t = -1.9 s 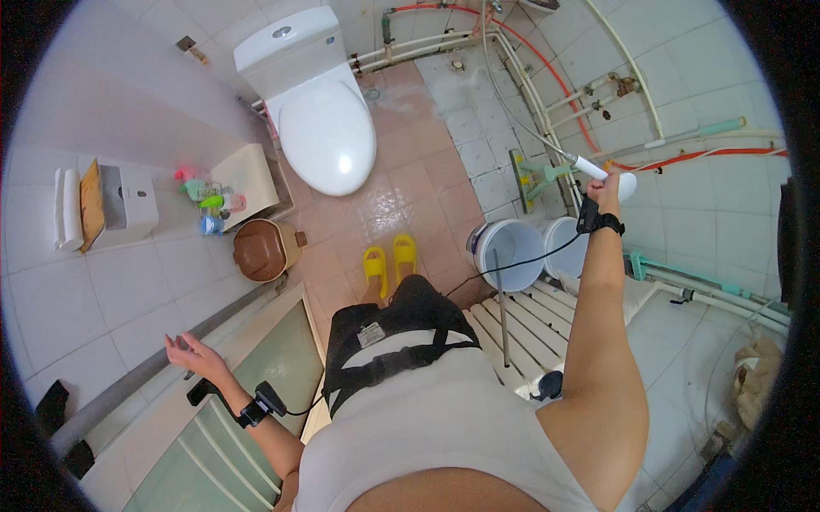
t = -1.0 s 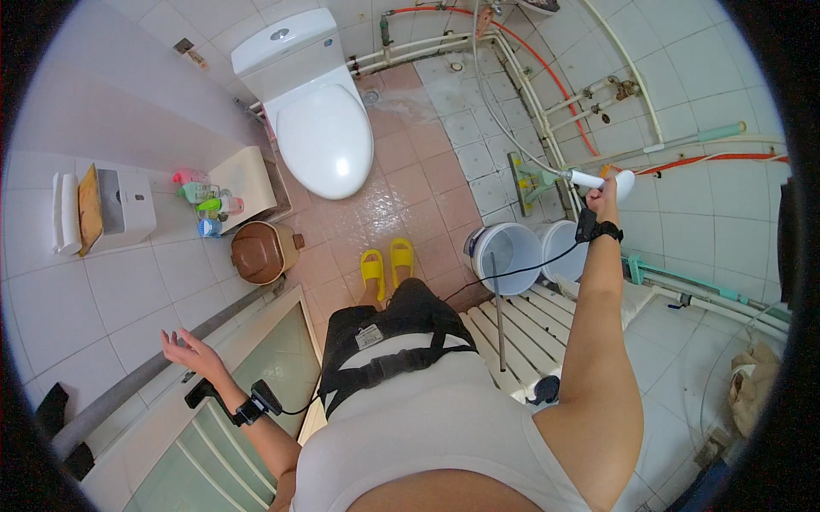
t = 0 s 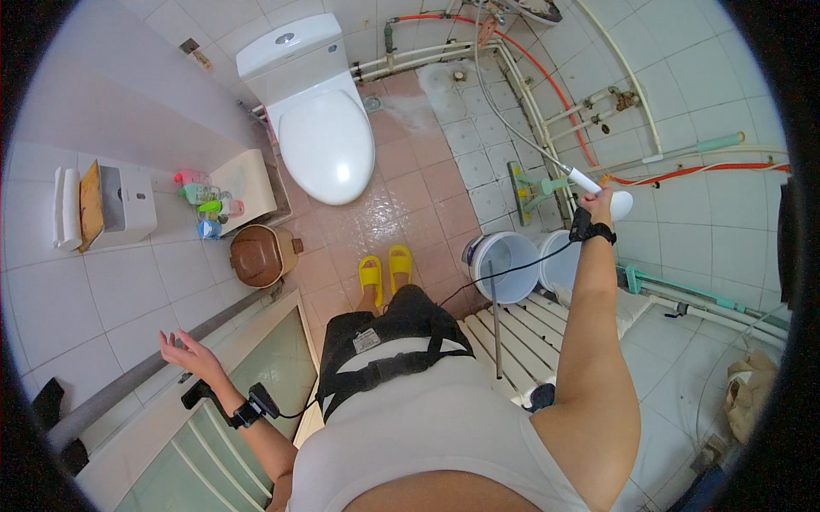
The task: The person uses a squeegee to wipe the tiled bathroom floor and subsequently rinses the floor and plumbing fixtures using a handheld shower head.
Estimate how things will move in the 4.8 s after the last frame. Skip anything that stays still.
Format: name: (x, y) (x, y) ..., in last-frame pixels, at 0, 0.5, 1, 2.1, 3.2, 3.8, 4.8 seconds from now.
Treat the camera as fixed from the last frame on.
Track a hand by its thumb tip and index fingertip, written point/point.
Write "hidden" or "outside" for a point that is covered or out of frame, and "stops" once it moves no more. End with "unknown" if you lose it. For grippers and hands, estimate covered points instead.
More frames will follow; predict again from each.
white handheld shower head: (603, 195) (600, 190) (593, 182) (582, 183) (582, 199) (565, 202) (571, 195)
right hand: (602, 180)/(596, 184) (598, 175)/(592, 178) (590, 167)/(586, 174) (578, 169)/(575, 177) (579, 186)/(578, 192) (564, 188)/(561, 195) (569, 181)/(566, 188)

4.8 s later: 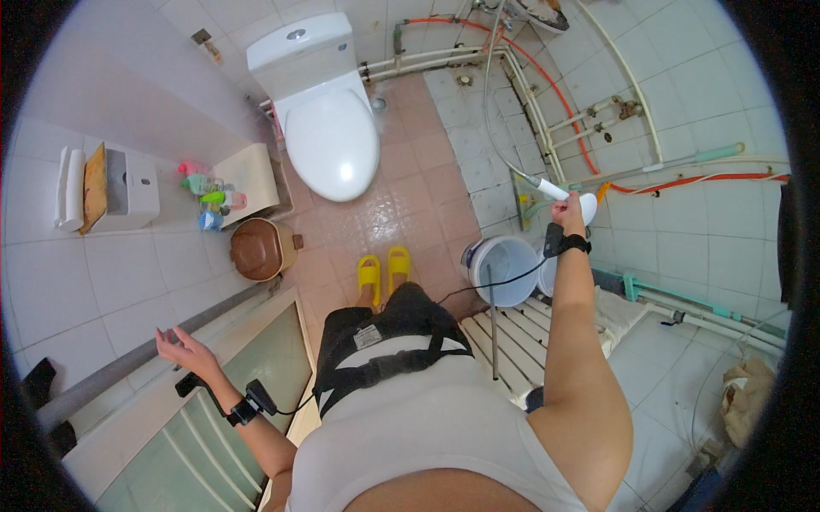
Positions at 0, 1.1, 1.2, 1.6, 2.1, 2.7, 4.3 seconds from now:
white handheld shower head: (571, 200) (544, 219) (542, 220) (526, 218) (518, 228) (493, 226) (450, 234)
left hand: (175, 325)/(156, 325) (162, 336)/(144, 329) (163, 341)/(144, 335) (187, 370)/(174, 361) (188, 377)/(177, 370) (195, 386)/(182, 379) (195, 388)/(180, 380)
right hand: (570, 185)/(567, 193) (541, 204)/(538, 214) (538, 204)/(535, 214) (521, 203)/(519, 212) (514, 214)/(512, 223) (493, 213)/(491, 221) (450, 229)/(448, 228)

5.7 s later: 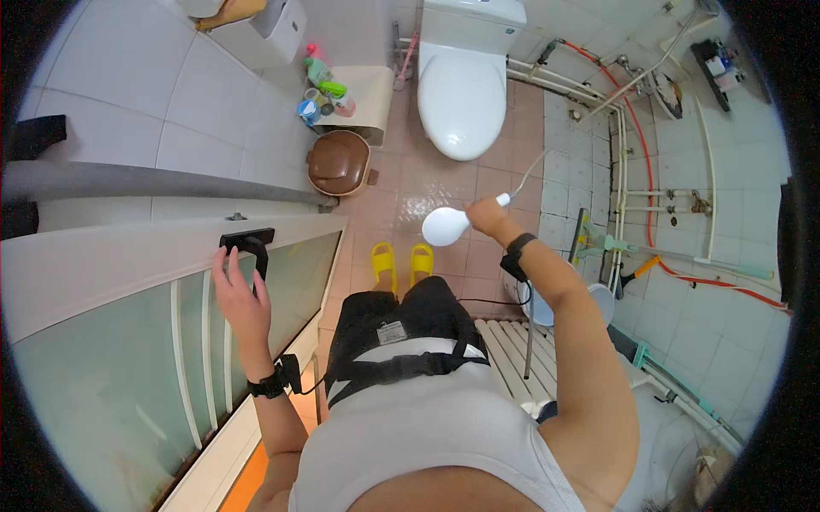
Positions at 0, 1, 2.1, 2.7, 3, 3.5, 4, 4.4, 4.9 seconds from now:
white handheld shower head: (464, 219) (452, 226) (442, 230) (458, 221) (470, 220) (451, 209) (447, 206) (459, 229) (507, 230)
right hand: (475, 215)/(471, 205) (458, 217)/(458, 216) (449, 222)/(448, 221) (464, 211)/(465, 211) (477, 213)/(477, 213) (461, 205)/(462, 207) (457, 200)/(457, 201) (467, 221)/(468, 222) (515, 223)/(515, 224)

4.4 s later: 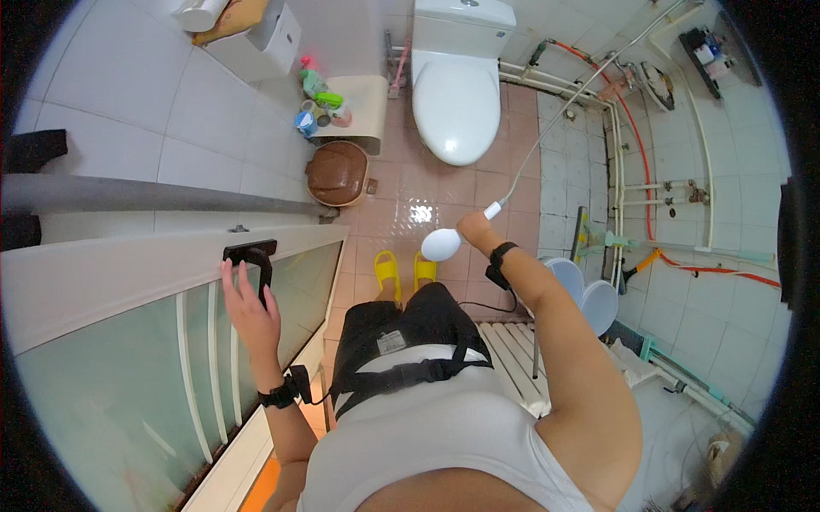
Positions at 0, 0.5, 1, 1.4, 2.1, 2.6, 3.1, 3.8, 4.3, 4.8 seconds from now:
white handheld shower head: (459, 233) (506, 231) (512, 246) (524, 242) (583, 232) (597, 215) (644, 233) (618, 272) (578, 262) (565, 254)
right hand: (466, 225)/(467, 226) (514, 224)/(514, 225) (521, 236)/(521, 237) (532, 234)/(531, 234) (594, 229)/(593, 229) (589, 224)/(596, 219) (648, 218)/(632, 216) (629, 259)/(615, 253) (588, 254)/(578, 257) (572, 246)/(562, 251)

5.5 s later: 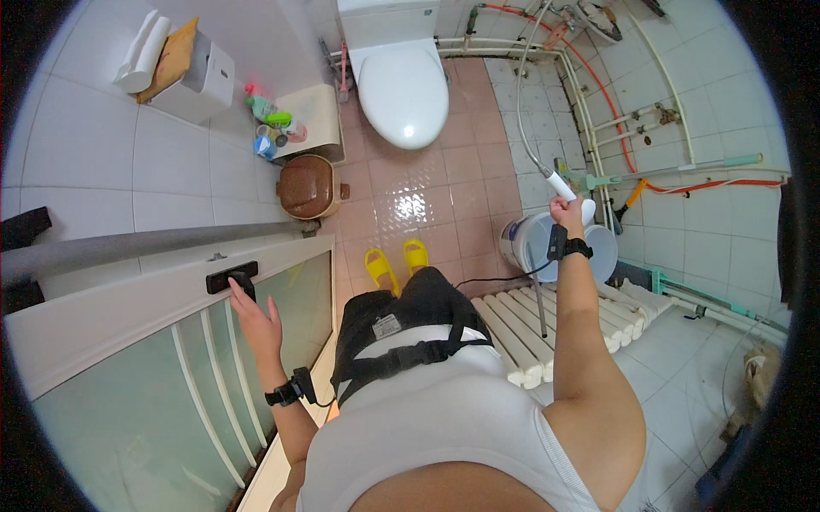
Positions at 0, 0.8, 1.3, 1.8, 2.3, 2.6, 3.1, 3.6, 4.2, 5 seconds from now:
white handheld shower head: (573, 201) (608, 209) (608, 197) (607, 192) (617, 177) (620, 163) (631, 165) (562, 140) (479, 116) (485, 131)
right hand: (580, 191)/(566, 183) (615, 203)/(606, 193) (617, 191)/(608, 180) (614, 185)/(604, 176) (619, 164)/(607, 165) (612, 154)/(609, 157) (617, 155)/(620, 157) (555, 149)/(569, 133) (476, 130)/(491, 112) (488, 142)/(498, 123)

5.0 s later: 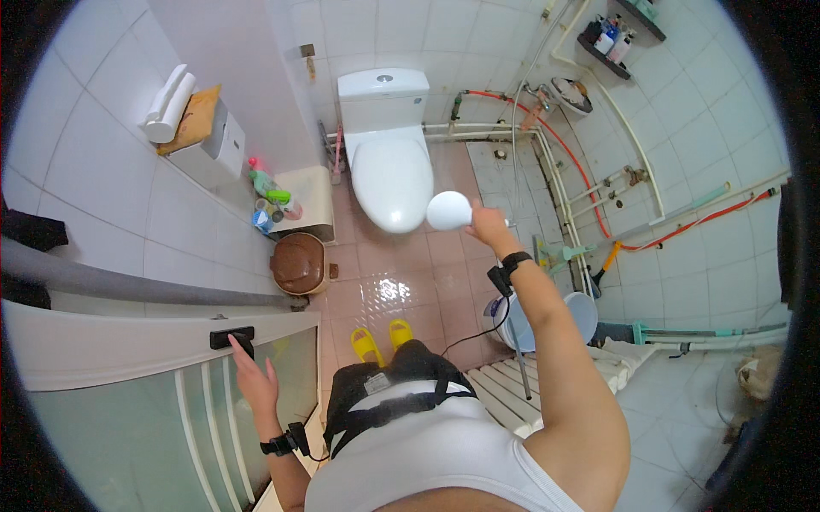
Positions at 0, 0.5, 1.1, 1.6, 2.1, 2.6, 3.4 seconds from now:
white handheld shower head: (466, 215) (474, 226) (477, 199) (438, 175) (440, 196) (466, 232) (448, 268)
right hand: (469, 225)/(478, 207) (474, 234)/(482, 219) (477, 209)/(487, 193) (446, 184)/(453, 167) (445, 206)/(452, 187) (469, 241)/(472, 224) (457, 270)/(452, 256)

